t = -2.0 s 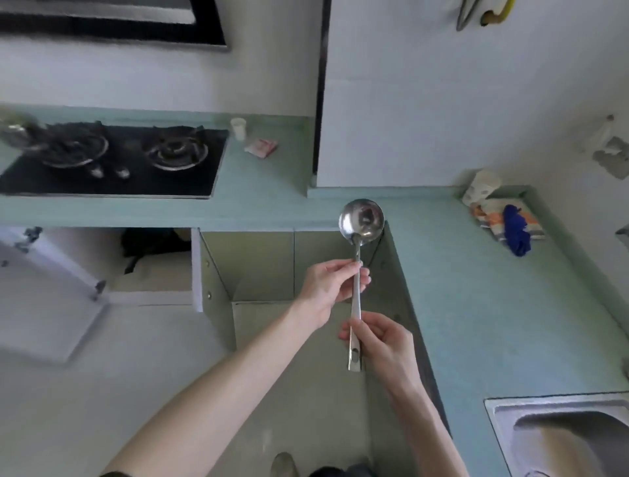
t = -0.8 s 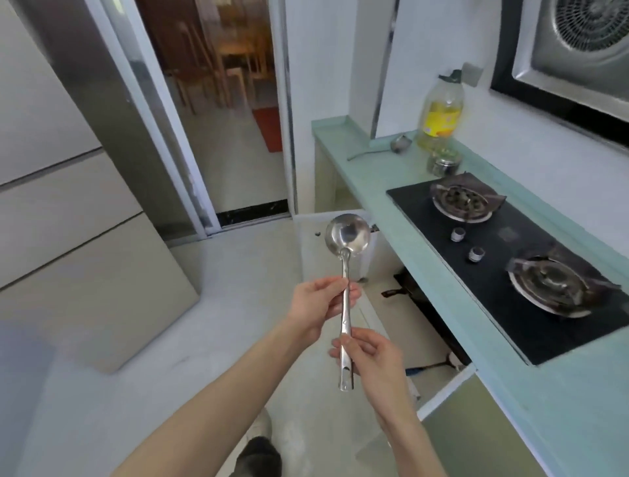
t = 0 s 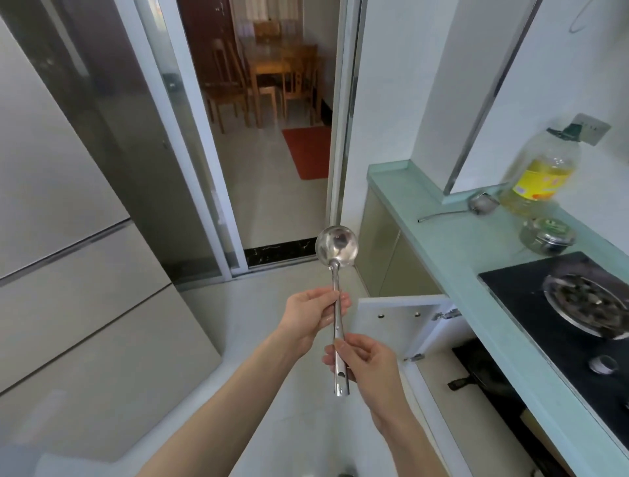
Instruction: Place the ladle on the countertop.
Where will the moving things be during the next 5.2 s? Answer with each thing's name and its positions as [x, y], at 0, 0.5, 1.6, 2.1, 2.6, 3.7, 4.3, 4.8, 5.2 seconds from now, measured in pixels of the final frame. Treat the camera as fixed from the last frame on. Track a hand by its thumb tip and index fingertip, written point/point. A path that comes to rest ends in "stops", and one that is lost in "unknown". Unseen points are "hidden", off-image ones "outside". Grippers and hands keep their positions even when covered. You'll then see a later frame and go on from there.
steel ladle: [336, 295] [338, 219] [386, 162] [424, 177] [471, 194] [484, 229] [479, 234] [474, 232] [474, 231]
left hand: [336, 296]/[338, 296] [339, 219]/[341, 218] [385, 159]/[386, 161] [423, 173]/[425, 174] [470, 190]/[472, 190] [484, 227]/[487, 225] [479, 233]/[481, 232] [473, 230]/[475, 229] [473, 229]/[474, 229]
right hand: [340, 342]/[336, 341] [338, 246]/[336, 247] [373, 172]/[370, 172] [405, 180]/[403, 181] [451, 197]/[450, 197] [465, 230]/[465, 234] [462, 233]/[464, 238] stops

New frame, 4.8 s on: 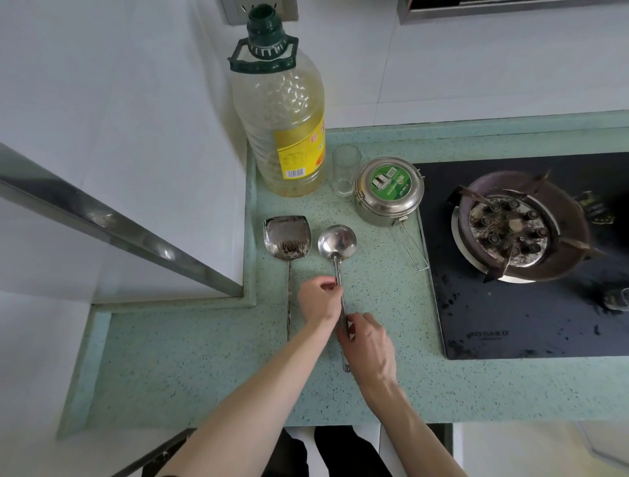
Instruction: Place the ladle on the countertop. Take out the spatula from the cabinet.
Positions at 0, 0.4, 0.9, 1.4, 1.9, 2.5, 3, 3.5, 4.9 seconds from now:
left hand: [340, 289]/[334, 280] [337, 288]/[332, 280] [337, 287]/[336, 283] [339, 295]/[335, 280] [377, 352]/[371, 300] outside outside outside outside
right hand: [342, 320]/[349, 329] [342, 323]/[350, 327] [340, 325]/[349, 325] [363, 316]/[374, 297] [422, 378]/[477, 345] outside outside outside outside

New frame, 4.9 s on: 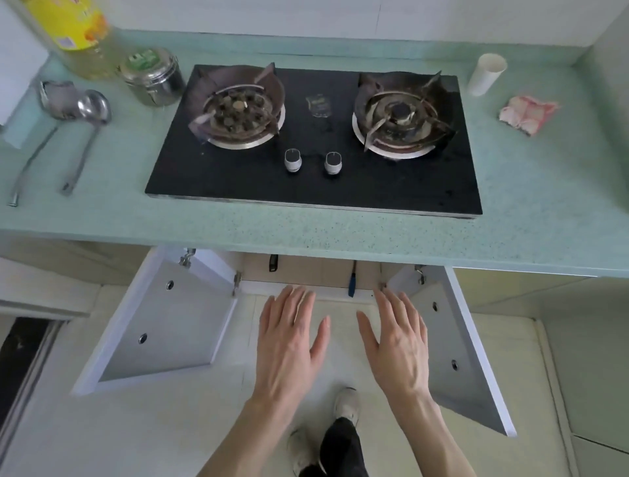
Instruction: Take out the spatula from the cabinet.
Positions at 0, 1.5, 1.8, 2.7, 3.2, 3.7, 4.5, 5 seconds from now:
steel spatula with blue handle: [354, 272] [353, 266] [353, 263] [346, 291] [334, 328] [340, 360] outside outside
left hand: [321, 316]/[309, 295] [351, 285]/[346, 284] [352, 285]/[348, 284] [337, 320]/[335, 314] [318, 373]/[320, 365] [298, 444]/[303, 421] outside outside
right hand: [364, 314]/[380, 296] [355, 272]/[360, 269] [352, 268]/[355, 269] [343, 296]/[342, 302] [329, 335]/[332, 338] [329, 375]/[335, 382] outside outside

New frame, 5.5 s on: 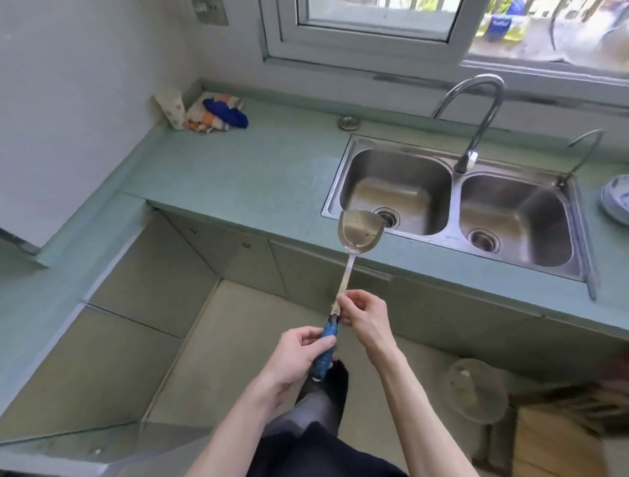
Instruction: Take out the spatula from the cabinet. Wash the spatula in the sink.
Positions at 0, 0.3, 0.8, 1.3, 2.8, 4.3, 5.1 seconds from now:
steel spatula with blue handle: [342, 289] [374, 231] [395, 194] [411, 182] [421, 170] [427, 174] [440, 177]
left hand: [332, 338]/[333, 336] [363, 271]/[362, 271] [388, 221]/[384, 224] [408, 202]/[409, 211] [421, 188]/[422, 198] [435, 185]/[436, 197] [441, 174]/[438, 182]
right hand: [340, 297]/[338, 300] [370, 240]/[368, 245] [391, 202]/[390, 207] [407, 190]/[406, 196] [471, 158]/[462, 164] [423, 179]/[421, 184] [443, 170]/[436, 178]

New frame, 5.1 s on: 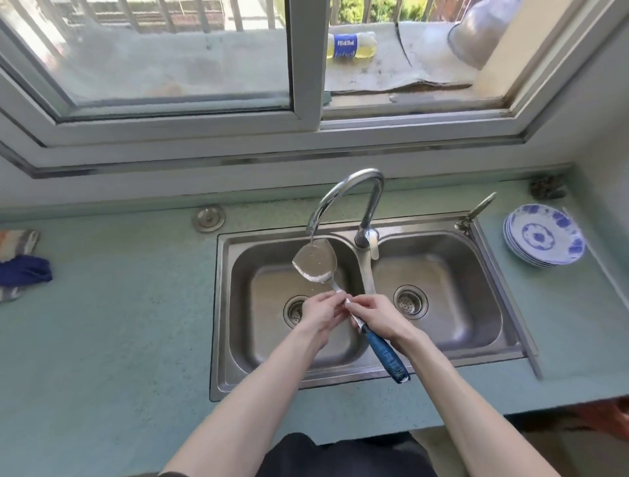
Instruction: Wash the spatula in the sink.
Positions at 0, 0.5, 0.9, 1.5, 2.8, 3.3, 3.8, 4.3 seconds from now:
steel spatula with blue handle: [346, 302] [349, 293] [344, 286] [358, 284] [344, 285] [349, 286] [347, 291] [353, 289]
left hand: [346, 295]/[345, 298] [345, 285]/[343, 285] [330, 271]/[330, 271] [309, 253]/[309, 258] [303, 240]/[302, 250] [296, 242]/[307, 246] [314, 249]/[302, 247] [306, 242]/[310, 249]
right hand: [347, 302]/[341, 309] [368, 309]/[372, 327] [363, 301]/[372, 320] [384, 305]/[387, 322] [369, 299]/[377, 322] [375, 301]/[385, 326] [373, 305]/[378, 321] [384, 305]/[389, 321]

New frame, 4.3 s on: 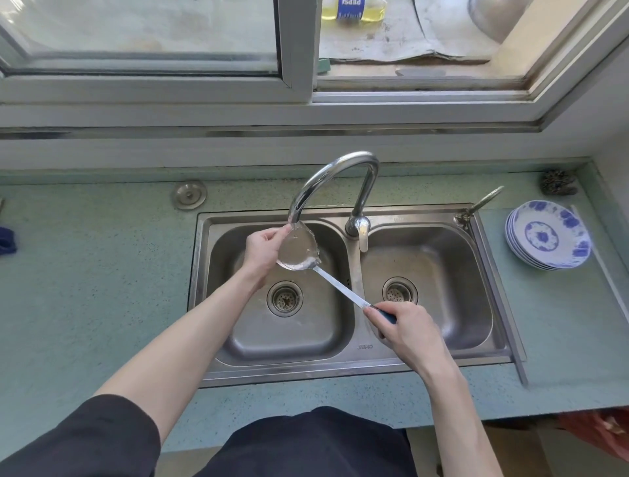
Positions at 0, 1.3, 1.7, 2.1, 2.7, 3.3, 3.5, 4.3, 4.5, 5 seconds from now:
steel spatula with blue handle: [336, 283] [320, 272] [327, 273] [333, 279] [321, 281] [327, 280] [327, 277] [325, 279] [321, 277] [323, 274]
left hand: [290, 228]/[294, 236] [305, 230]/[305, 241] [302, 242]/[318, 251] [284, 239]/[293, 250] [289, 233]/[284, 246] [301, 241]/[291, 239] [267, 225]/[286, 235] [302, 239]/[286, 241] [287, 224]/[278, 241] [315, 243]/[313, 246]
right hand: [367, 304]/[371, 321] [344, 293]/[348, 310] [350, 291]/[355, 317] [359, 298]/[366, 326] [345, 299]/[355, 322] [351, 298]/[358, 321] [354, 295]/[361, 320] [350, 299]/[357, 321] [345, 296]/[353, 316] [347, 292]/[353, 316]

